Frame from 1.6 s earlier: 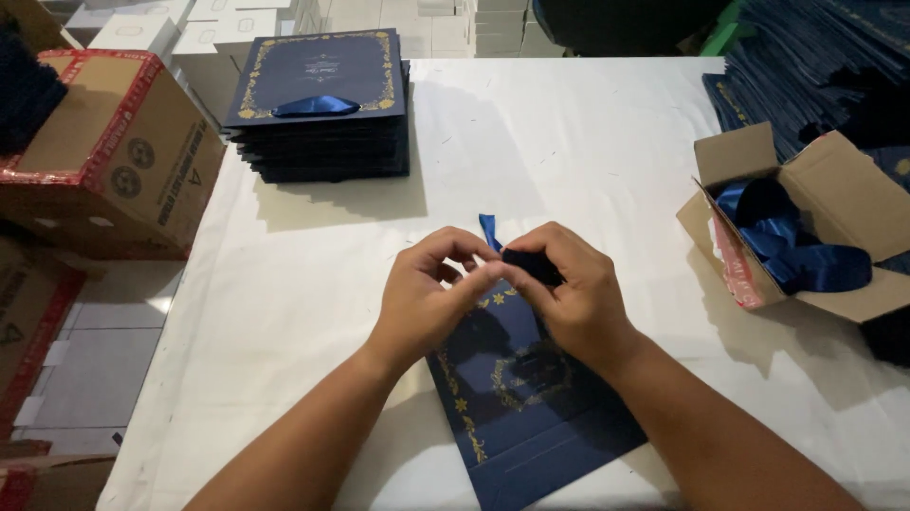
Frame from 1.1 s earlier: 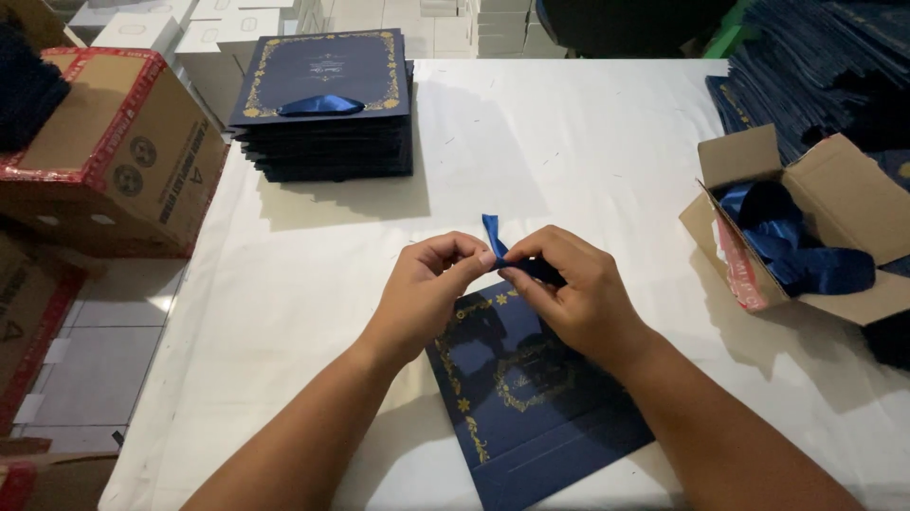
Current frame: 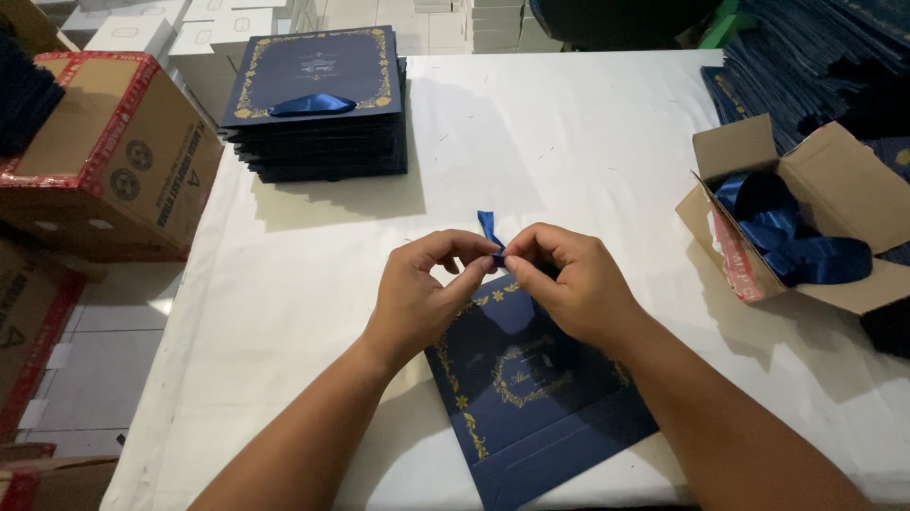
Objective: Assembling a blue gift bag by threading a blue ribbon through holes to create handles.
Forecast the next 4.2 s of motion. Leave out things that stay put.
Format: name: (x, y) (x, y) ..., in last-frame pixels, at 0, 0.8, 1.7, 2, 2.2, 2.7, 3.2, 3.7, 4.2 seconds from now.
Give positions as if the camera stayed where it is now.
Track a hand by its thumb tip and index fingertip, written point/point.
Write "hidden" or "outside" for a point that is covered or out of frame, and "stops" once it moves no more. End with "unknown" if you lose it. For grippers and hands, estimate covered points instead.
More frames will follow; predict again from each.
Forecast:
left hand: (489, 259)/(499, 245) (488, 260)/(497, 245) (489, 270)/(498, 262) (482, 271)/(491, 264) (477, 272)/(490, 267) (476, 275)/(493, 272) (486, 273)/(491, 273) (486, 271)/(489, 280) (450, 316)/(442, 314)

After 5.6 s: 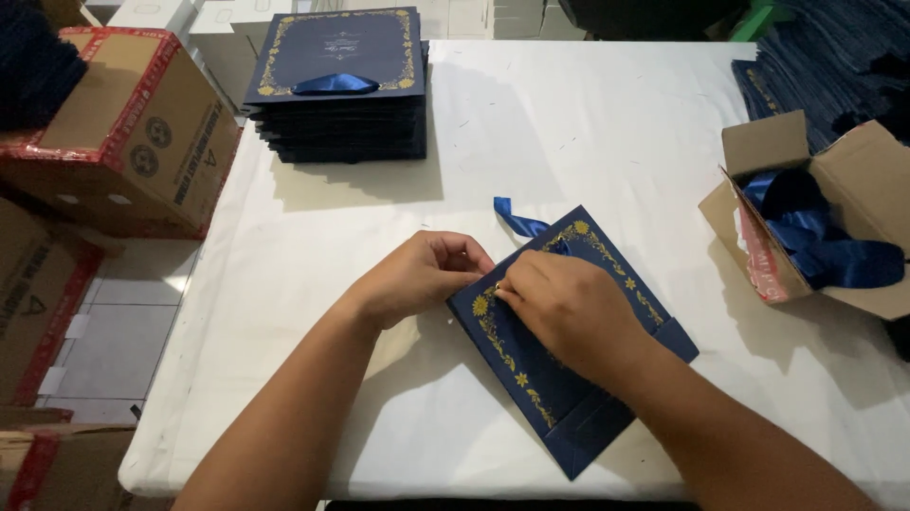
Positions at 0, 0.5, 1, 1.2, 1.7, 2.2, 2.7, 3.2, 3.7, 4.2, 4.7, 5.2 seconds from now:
navy gift bag with gold floral border: (569, 341) (571, 339) (568, 340) (568, 346) (567, 379) (561, 388) (544, 394) (541, 391) (544, 393) (541, 395) (533, 390) (533, 390)
blue satin ribbon: (529, 227) (533, 224) (530, 227) (510, 303) (542, 316) (538, 339) (521, 317) (517, 307) (520, 314) (526, 310) (519, 300) (517, 301)
left hand: (494, 287)/(501, 283) (496, 290)/(500, 284) (497, 293)/(500, 285) (497, 286)/(497, 275) (439, 210)/(427, 195) (477, 277)/(463, 292) (461, 248)/(448, 255) (474, 249)/(448, 265) (475, 247)/(467, 246) (488, 239)/(483, 234) (499, 220)/(475, 219) (484, 198)/(485, 196)
right hand: (507, 287)/(522, 299) (498, 287)/(517, 304) (497, 291)/(506, 297) (496, 319)/(503, 265) (553, 232)/(555, 234) (546, 270)/(556, 274) (555, 234)/(566, 241) (549, 248)/(551, 263) (545, 245)/(549, 246) (545, 238)/(551, 239) (570, 202)/(570, 223) (526, 214)/(537, 222)

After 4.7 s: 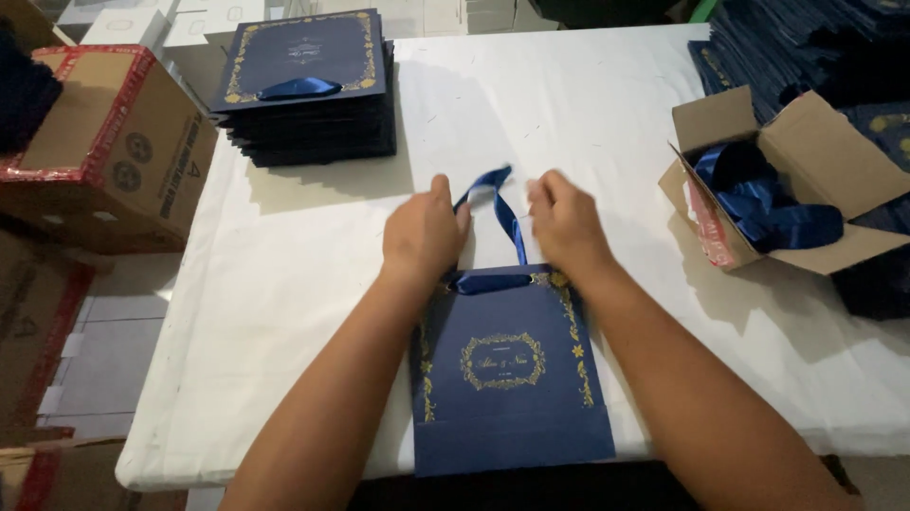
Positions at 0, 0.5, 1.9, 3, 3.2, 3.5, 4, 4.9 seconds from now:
navy gift bag with gold floral border: (505, 366) (505, 366) (505, 366) (505, 366) (505, 366) (505, 366) (505, 366) (489, 343)
blue satin ribbon: (491, 282) (489, 283) (491, 257) (496, 256) (496, 256) (495, 256) (486, 250) (459, 242)
left hand: (466, 207)/(444, 207) (451, 187)/(452, 185) (470, 189)/(475, 182) (456, 168)/(467, 163) (470, 199)/(477, 184) (480, 213)/(484, 196) (478, 190)/(475, 196) (446, 151)/(440, 163)
right hand: (532, 185)/(534, 205) (492, 200)/(504, 206) (487, 195)/(484, 194) (480, 190)/(486, 194) (478, 200)/(486, 204) (480, 212)/(482, 214) (480, 214)/(482, 216) (470, 227)/(466, 238)

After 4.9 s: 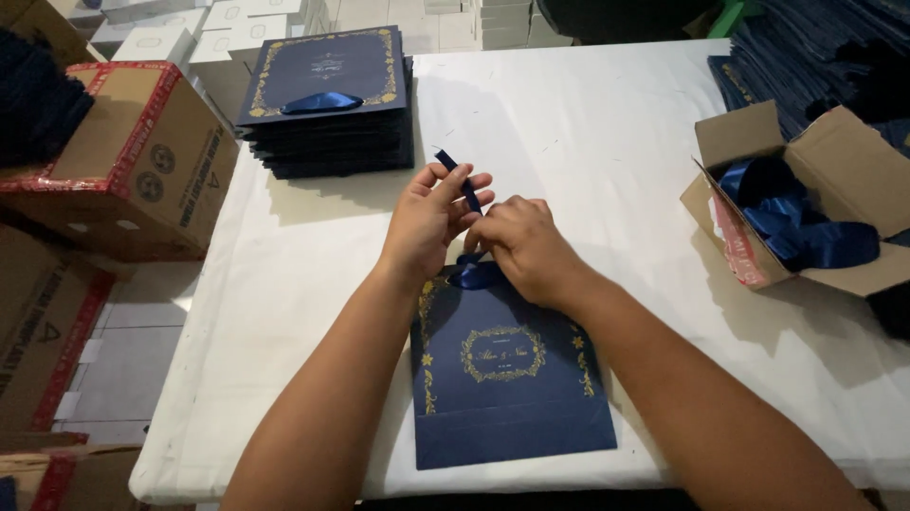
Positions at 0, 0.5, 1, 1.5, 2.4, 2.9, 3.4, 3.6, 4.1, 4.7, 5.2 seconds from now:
navy gift bag with gold floral border: (505, 359) (522, 299) (520, 303) (517, 322) stops
blue satin ribbon: (475, 255) (491, 206) (496, 213) (487, 219) (484, 236) (484, 235) (485, 235) (486, 234) (490, 232) stops
left hand: (464, 165)/(457, 176) (466, 164)/(452, 152) (482, 232)/(481, 121) (468, 225)/(458, 154) (473, 217)/(459, 148) (486, 213)/(466, 174) (482, 212)/(474, 164) (484, 211)/(483, 160) (489, 206)/(491, 155) (487, 200)/(476, 149) (491, 205)/(484, 141)
right hand: (486, 241)/(482, 252) (502, 199)/(508, 195) (491, 209)/(500, 226) (491, 212)/(499, 228) (497, 221)/(498, 222) (498, 214)/(499, 221) (501, 210)/(497, 224) (506, 207)/(499, 225) (503, 203)/(499, 220) (499, 195)/(497, 198) (500, 202)/(503, 190)

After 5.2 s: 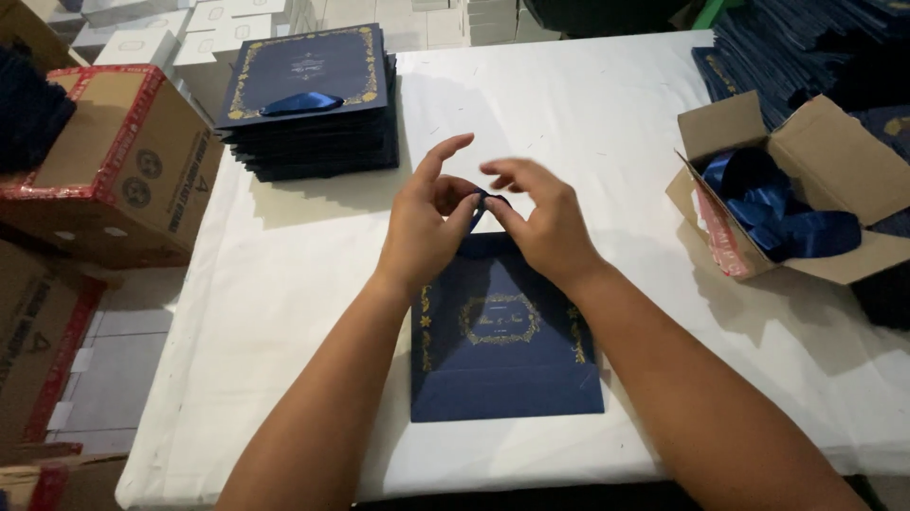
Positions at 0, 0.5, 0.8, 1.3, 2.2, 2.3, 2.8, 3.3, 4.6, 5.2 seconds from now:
blue satin ribbon: (479, 227) (489, 221) (489, 218) (484, 221) (473, 226) (474, 227) (469, 227) (483, 225) (485, 213) (498, 206)
left hand: (476, 203)/(467, 138) (471, 187)/(462, 159) (492, 192)/(492, 183) (483, 194)/(488, 191) (465, 182)/(476, 190) (466, 186)/(477, 193) (465, 190)/(473, 197) (468, 206)/(476, 209) (496, 202)/(491, 152) (505, 212)/(510, 216)
right hand: (485, 199)/(487, 187) (501, 184)/(500, 187) (499, 196)/(496, 196) (497, 201)/(490, 196) (482, 205)/(475, 200) (483, 206)/(478, 204) (481, 212)/(471, 207) (476, 217)/(486, 219) (490, 191)/(487, 188) (509, 171)/(501, 183)

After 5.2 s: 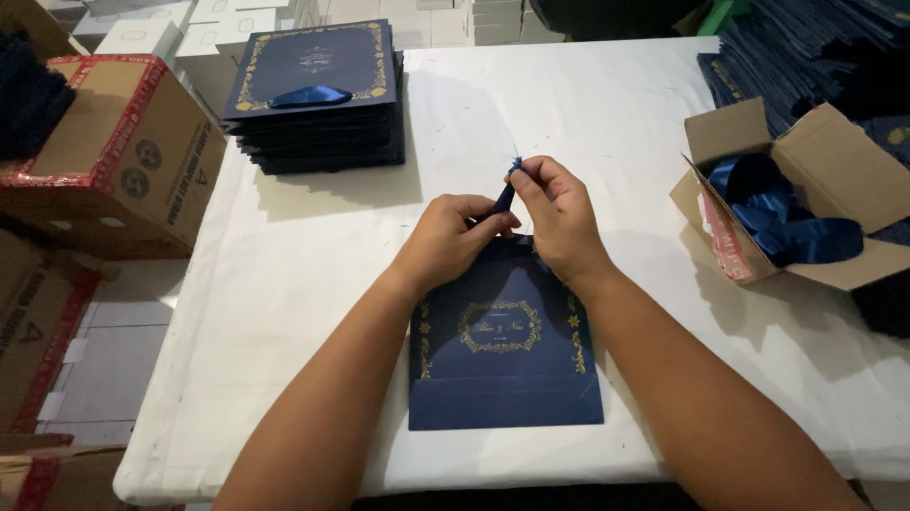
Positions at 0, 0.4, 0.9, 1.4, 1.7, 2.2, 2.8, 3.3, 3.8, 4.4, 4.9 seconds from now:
navy gift bag with gold floral border: (500, 331) (500, 331) (500, 331) (500, 331) (500, 331) (500, 331) (510, 327) (592, 417) (651, 504) (622, 491) (600, 437)
blue satin ribbon: (503, 206) (506, 206) (514, 214) (509, 216) (512, 212) (507, 215) (518, 190) (646, 359) (604, 484) (611, 474) hidden
left hand: (510, 212)/(514, 216) (502, 199)/(513, 219) (503, 205)/(513, 226) (505, 212)/(506, 233) (505, 207)/(504, 232) (500, 213)/(504, 229) (482, 222)/(477, 221) (520, 443)/(512, 422) outside outside (526, 443)/(507, 344)
right hand: (515, 171)/(507, 182) (514, 169)/(508, 179) (505, 190)/(505, 176) (514, 193)/(519, 187) (506, 200)/(521, 164) (509, 200)/(515, 191) (554, 132)/(561, 136) (679, 282)/(734, 248) outside outside/(690, 484) (717, 469)/(761, 272)

